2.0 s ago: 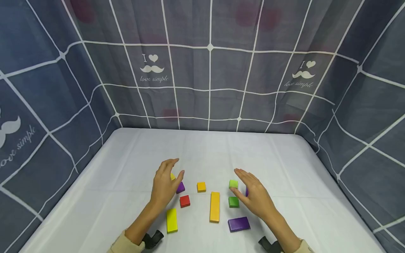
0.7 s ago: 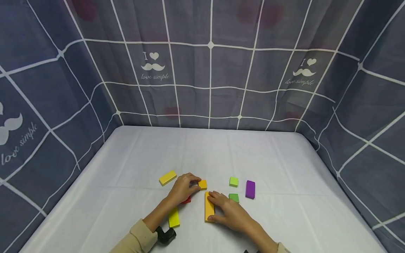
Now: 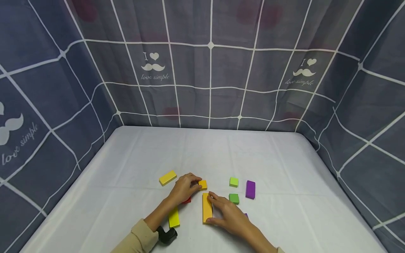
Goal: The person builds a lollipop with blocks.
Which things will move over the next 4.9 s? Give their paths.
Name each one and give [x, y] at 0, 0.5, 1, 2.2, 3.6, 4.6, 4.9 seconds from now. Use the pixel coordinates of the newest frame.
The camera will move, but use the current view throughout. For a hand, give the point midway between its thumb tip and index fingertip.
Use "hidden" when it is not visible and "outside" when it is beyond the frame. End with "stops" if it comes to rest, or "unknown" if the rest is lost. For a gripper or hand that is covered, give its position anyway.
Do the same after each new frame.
right hand: [205, 211] [204, 211] [204, 209] [204, 209] [206, 202] unknown

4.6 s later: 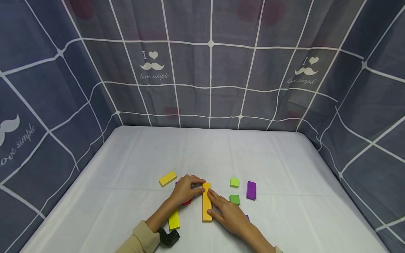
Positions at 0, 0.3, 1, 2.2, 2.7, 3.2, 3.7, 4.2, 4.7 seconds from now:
bright yellow rectangular block: [173, 220] [173, 220] [173, 220] [172, 215] [173, 210] [174, 205] [175, 204] [178, 186] [197, 173]
left hand: [204, 187] [204, 187] [195, 180] [172, 213] [172, 209] [171, 203] [169, 203] [171, 188] [191, 174]

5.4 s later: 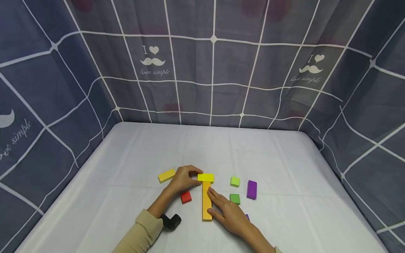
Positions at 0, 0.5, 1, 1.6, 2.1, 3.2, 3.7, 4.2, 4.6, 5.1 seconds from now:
small red square block: [186, 197] [186, 197] [186, 197] [186, 197] [186, 197] [190, 190] [198, 166] [202, 169] [203, 170] [207, 170]
left hand: [200, 180] [200, 181] [200, 181] [195, 175] [183, 200] [187, 191] [195, 168] [200, 171] stops

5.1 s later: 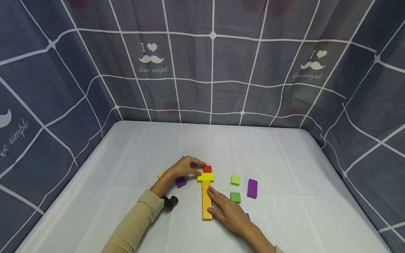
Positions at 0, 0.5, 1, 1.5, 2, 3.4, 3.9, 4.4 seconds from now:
small purple square block: [181, 182] [181, 182] [181, 182] [181, 182] [181, 181] [200, 169] stops
left hand: [202, 171] [203, 172] [191, 171] [179, 182] [179, 184] [197, 171] [196, 171] [174, 171]

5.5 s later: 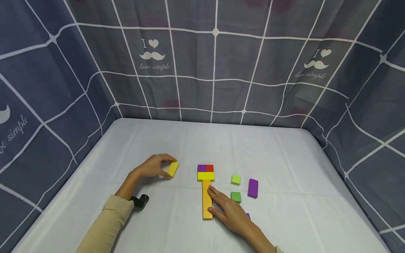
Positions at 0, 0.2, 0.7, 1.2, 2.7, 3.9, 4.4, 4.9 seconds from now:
pale yellow rectangular block: [173, 169] [179, 164] [193, 165] stops
left hand: [171, 171] [178, 166] [193, 167] [193, 167] unknown

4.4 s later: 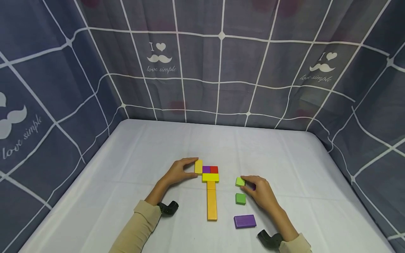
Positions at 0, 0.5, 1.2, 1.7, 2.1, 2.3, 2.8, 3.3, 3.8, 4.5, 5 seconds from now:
small lime green square block: [240, 181] [239, 178] [216, 158] [210, 161] [208, 163] stops
right hand: [241, 184] [240, 180] [215, 159] [209, 163] [206, 165] [205, 165] [205, 165] [213, 167] [233, 182] [240, 199] [242, 202]

